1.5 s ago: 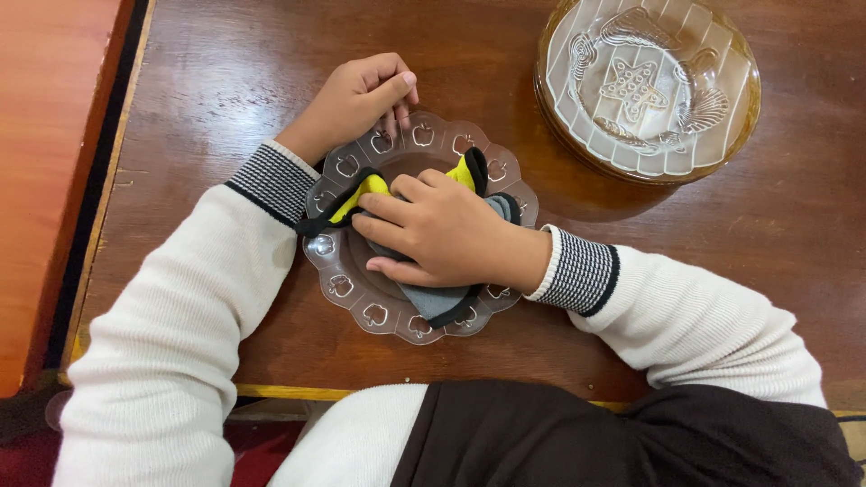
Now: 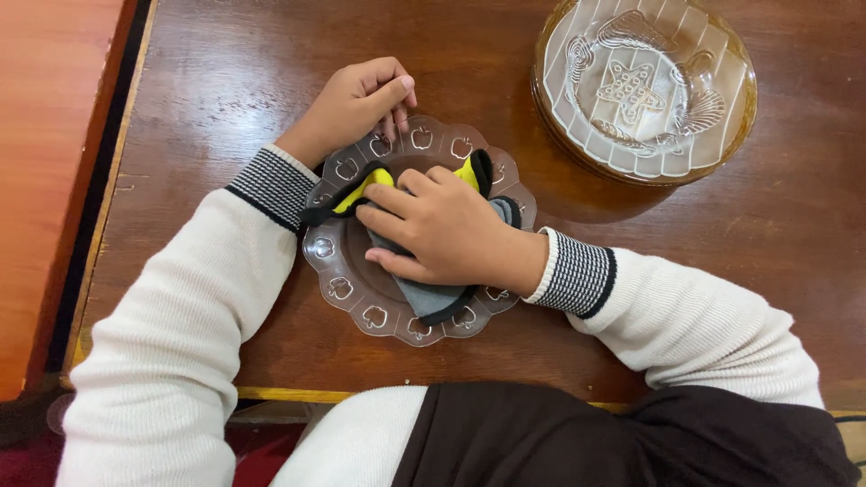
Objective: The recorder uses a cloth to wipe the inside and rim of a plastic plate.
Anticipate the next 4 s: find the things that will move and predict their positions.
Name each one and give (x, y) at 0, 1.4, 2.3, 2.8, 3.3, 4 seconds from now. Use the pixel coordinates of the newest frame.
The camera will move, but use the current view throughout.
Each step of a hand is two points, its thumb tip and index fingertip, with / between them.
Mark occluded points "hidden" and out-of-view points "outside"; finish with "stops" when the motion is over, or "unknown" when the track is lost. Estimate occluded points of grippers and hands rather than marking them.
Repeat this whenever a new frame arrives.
right hand: (366, 254)/(365, 212) (366, 262)/(363, 219) (366, 262)/(362, 220) (366, 265)/(364, 223) (368, 279)/(359, 244) (365, 259)/(363, 219)

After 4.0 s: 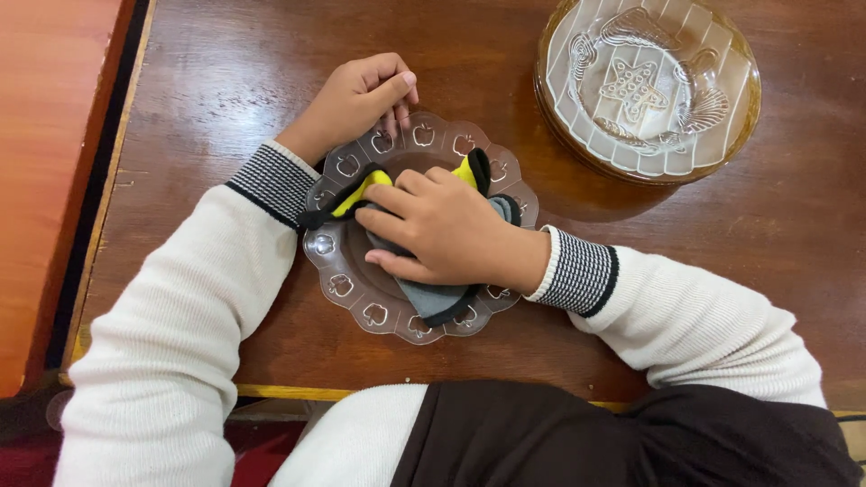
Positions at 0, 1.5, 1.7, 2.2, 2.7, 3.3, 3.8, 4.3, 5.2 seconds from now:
right hand: (367, 257)/(365, 217) (369, 254)/(367, 214) (368, 274)/(362, 236) (368, 277)/(359, 241) (366, 270)/(359, 232) (367, 261)/(366, 219) (366, 262)/(366, 220) (367, 273)/(363, 233) (367, 268)/(366, 228)

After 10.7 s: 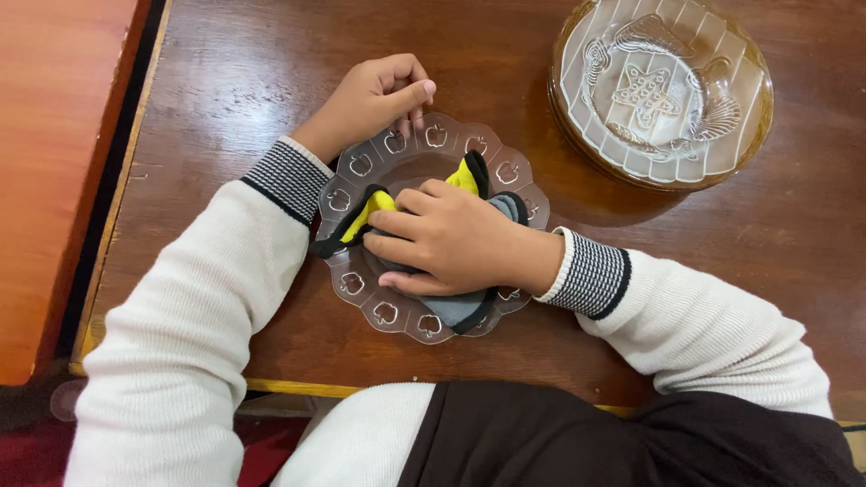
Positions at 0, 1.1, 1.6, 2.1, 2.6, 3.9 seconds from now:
grey and yellow cloth with black trim: (432, 249) (433, 241) (429, 234) (430, 229) (436, 238) (427, 279)
left hand: (433, 87)/(425, 103) (435, 89)/(425, 101) (433, 90)/(423, 103) (440, 99)/(426, 93) (486, 206)/(462, 187) (478, 119)/(478, 137)
right hand: (377, 279)/(375, 243) (377, 266)/(378, 224) (405, 270)/(389, 206) (457, 240)/(461, 197) (468, 319)/(444, 254) (436, 323)/(414, 280)

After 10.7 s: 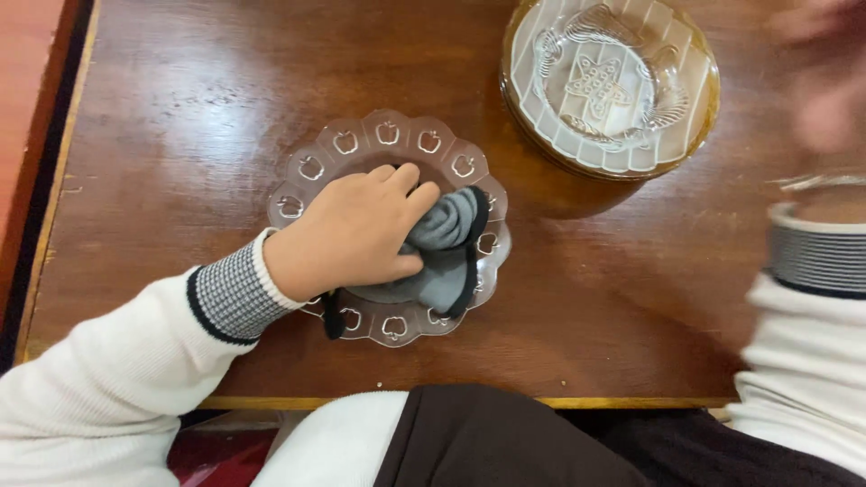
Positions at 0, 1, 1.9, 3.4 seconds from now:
grey and yellow cloth with black trim: (413, 246) (426, 231) (398, 259) (397, 258)
left hand: (410, 253)/(416, 202) (433, 233)/(433, 168) (379, 120)/(386, 118) (382, 97)/(379, 92)

